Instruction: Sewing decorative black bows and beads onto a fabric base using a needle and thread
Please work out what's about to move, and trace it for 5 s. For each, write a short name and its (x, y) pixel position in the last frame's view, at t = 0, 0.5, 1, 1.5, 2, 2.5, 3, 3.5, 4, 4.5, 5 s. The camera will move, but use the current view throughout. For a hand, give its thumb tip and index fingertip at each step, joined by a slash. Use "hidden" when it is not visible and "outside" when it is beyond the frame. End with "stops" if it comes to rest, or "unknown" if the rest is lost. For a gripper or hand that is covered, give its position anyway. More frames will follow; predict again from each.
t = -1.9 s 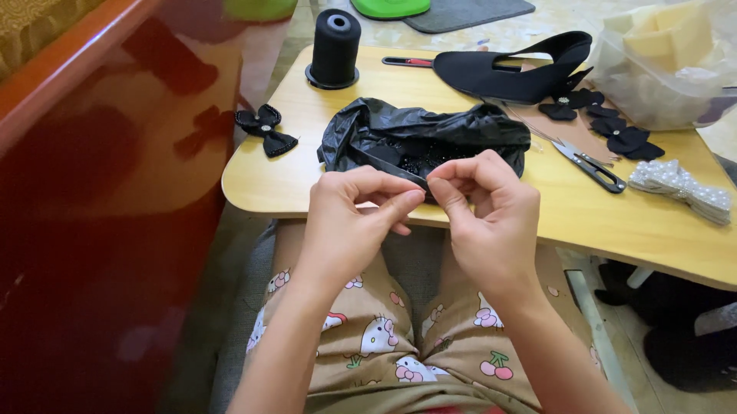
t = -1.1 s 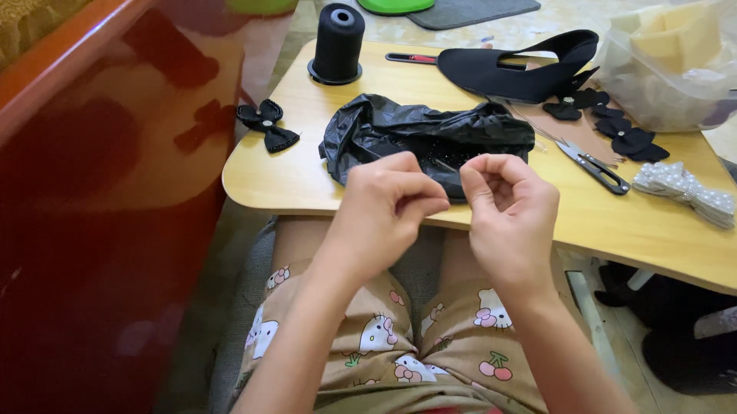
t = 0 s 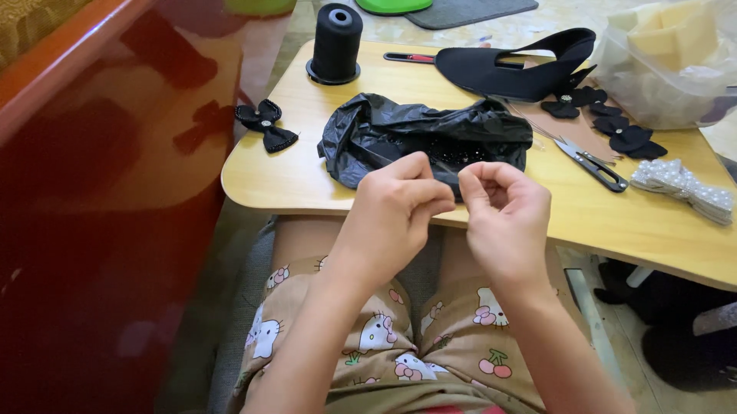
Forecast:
sewing needle with black thread: (450, 169) (426, 185) (422, 195) (467, 156) (518, 135) (469, 132) (455, 147) (430, 146) (543, 74) (627, 76) (595, 81)
left hand: (456, 194)/(450, 207) (413, 157)/(409, 171) (417, 165)/(415, 177) (450, 200)/(444, 220) (401, 209)/(403, 216) (472, 142)/(467, 130) (456, 152)/(454, 142) (426, 159)/(421, 162) (379, 218)/(389, 227) (278, 231)/(303, 242) (291, 192)/(295, 198)
right hand: (463, 173)/(458, 177) (436, 183)/(429, 192) (431, 192)/(426, 199) (464, 168)/(451, 167) (510, 140)/(508, 139) (466, 136)/(460, 143) (452, 151)/(440, 152) (434, 149)/(437, 144) (526, 90)/(539, 84) (630, 67)/(626, 85) (589, 89)/(588, 93)

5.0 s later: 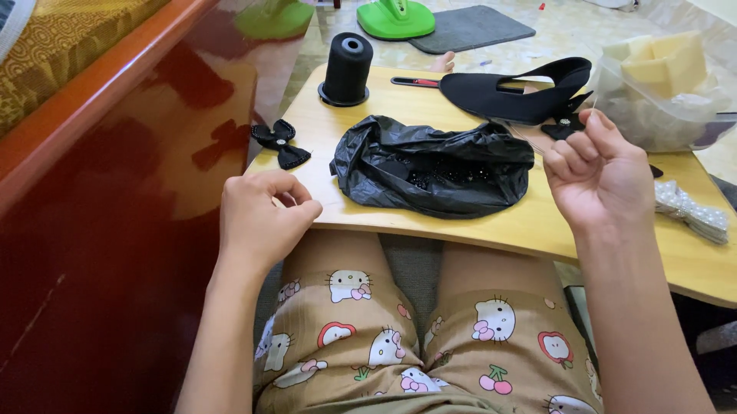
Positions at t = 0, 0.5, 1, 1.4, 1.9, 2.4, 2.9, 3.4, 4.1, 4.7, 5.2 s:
sewing needle with black thread: (594, 106) (600, 118) (421, 190) (434, 172) (462, 166) (453, 171) (460, 172) (430, 185) (434, 196) (434, 199) (439, 186)
left hand: (306, 206)/(310, 212) (319, 204)/(317, 210) (410, 197)/(407, 203) (412, 185)/(412, 194) (419, 175)/(425, 169) (423, 178)/(426, 174) (388, 164)/(395, 170) (421, 181)/(425, 186) (421, 181)/(426, 183) (419, 186)/(422, 192) (404, 183)/(409, 177)
right hand: (588, 113)/(588, 117) (602, 119)/(601, 125) (414, 203)/(414, 202) (421, 192)/(420, 190) (436, 177)/(435, 177) (427, 183)/(433, 182) (444, 171)/(448, 175) (434, 179)/(439, 182) (430, 184)/(429, 189) (428, 183)/(429, 196) (437, 182)/(442, 186)

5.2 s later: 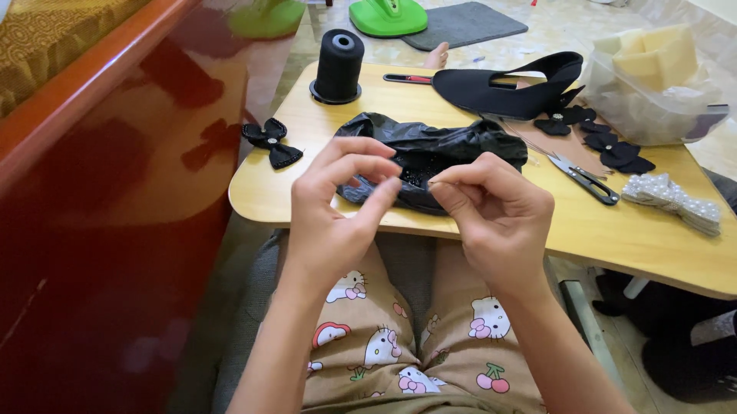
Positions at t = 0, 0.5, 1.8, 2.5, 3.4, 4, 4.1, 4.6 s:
sewing needle with black thread: (431, 184) (431, 180) (539, 155) (449, 127) (463, 136) (455, 146) (454, 148) (445, 159)
black bow with pearl and beaded edge: hidden hidden hidden (412, 156) (428, 145) (380, 138) (381, 144) (402, 162)
left hand: (395, 182)/(400, 176) (433, 187)/(430, 175) (361, 204)/(362, 216) (403, 189)/(401, 191) (413, 153)/(414, 128) (370, 144)/(376, 125) (372, 151)/(381, 134) (390, 163)/(398, 148)
right hand: (429, 180)/(434, 184) (427, 182)/(429, 186) (549, 162)/(548, 176) (445, 138)/(438, 114) (457, 150)/(453, 124) (440, 134)/(414, 154) (433, 142)/(412, 160) (424, 163)/(416, 172)

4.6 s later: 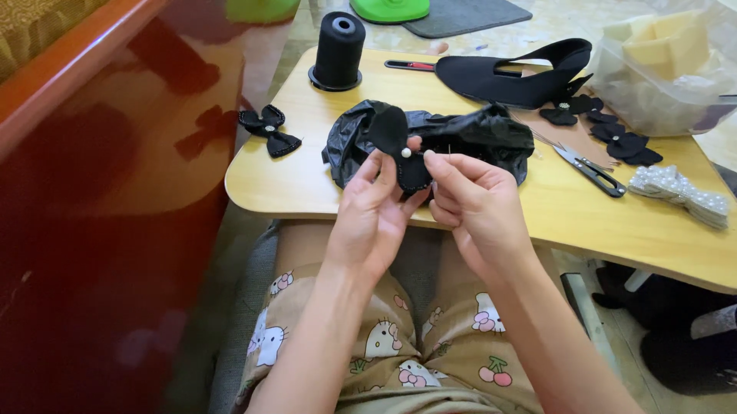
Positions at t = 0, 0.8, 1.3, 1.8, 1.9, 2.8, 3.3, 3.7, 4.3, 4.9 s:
sewing needle with black thread: (449, 151) (522, 143) (470, 159) (485, 151) (486, 150) (481, 153) (478, 155) (480, 154) (478, 155) (463, 163)
black bow with pearl and beaded edge: (404, 153) (386, 155) (408, 163) (435, 151) (435, 151) (429, 156) (425, 159) (427, 157) (425, 156) (398, 165)
left hand: (391, 155)/(399, 138) (392, 151)/(398, 168) (413, 162)/(413, 175) (404, 163)/(419, 176) (407, 166)/(420, 174) (416, 168)/(421, 172) (417, 169)/(418, 173) (402, 161)/(412, 176) (410, 164)/(416, 182) (410, 169)/(395, 155)
right hand: (426, 155)/(419, 164) (499, 134)/(491, 146) (435, 162)/(442, 196) (454, 155)/(453, 170) (454, 155)/(452, 170) (446, 156)/(445, 172) (444, 156)/(443, 171) (443, 156)/(444, 174) (442, 157)/(443, 173) (426, 174)/(433, 168)

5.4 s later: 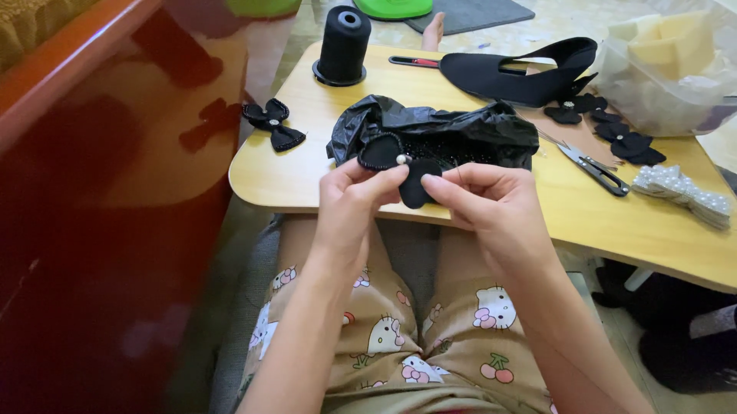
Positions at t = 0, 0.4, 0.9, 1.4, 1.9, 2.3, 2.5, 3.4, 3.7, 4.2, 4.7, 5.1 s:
sewing needle with black thread: (457, 164) (456, 169) (469, 154) (461, 164) (418, 182) (425, 185) (425, 188) (470, 165) (466, 160) (459, 153) (422, 177) (423, 182)
black bow with pearl and beaded edge: (402, 164) (401, 154) (395, 154) (397, 153) (395, 151) (395, 154) (394, 155) (336, 144) (353, 151) (372, 148) (400, 169) (407, 174)
left hand: (412, 169)/(404, 164) (417, 161)/(412, 167) (406, 164)/(408, 166) (413, 163)/(413, 165) (410, 160)/(406, 170) (409, 158)/(406, 169) (409, 161)/(402, 171) (353, 150)/(350, 156) (370, 158)/(363, 170) (388, 159)/(382, 163) (412, 179)/(413, 186) (416, 188)/(417, 192)
right hand: (426, 182)/(429, 184) (421, 178)/(426, 179) (475, 153)/(456, 147) (466, 160)/(457, 164) (419, 184)/(419, 189) (427, 179)/(429, 178) (427, 184)/(432, 181) (476, 165)/(475, 159) (489, 153)/(515, 139) (476, 163)/(459, 160) (433, 169)/(430, 167) (436, 172)/(430, 175)

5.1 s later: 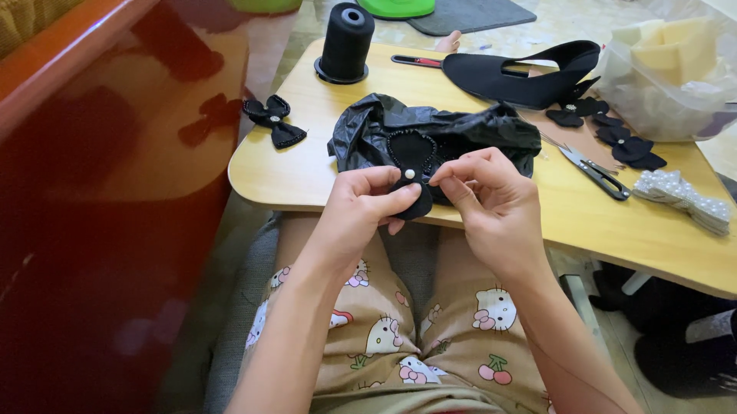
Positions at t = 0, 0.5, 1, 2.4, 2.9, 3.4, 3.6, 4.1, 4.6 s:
right hand: (440, 172)/(434, 176) (440, 175)/(435, 180) (436, 179)/(432, 180) (435, 176)/(433, 168) (436, 177)/(432, 169) (436, 178)/(433, 169) (436, 180)/(433, 171) (433, 182)/(433, 170) (431, 173)/(431, 155)

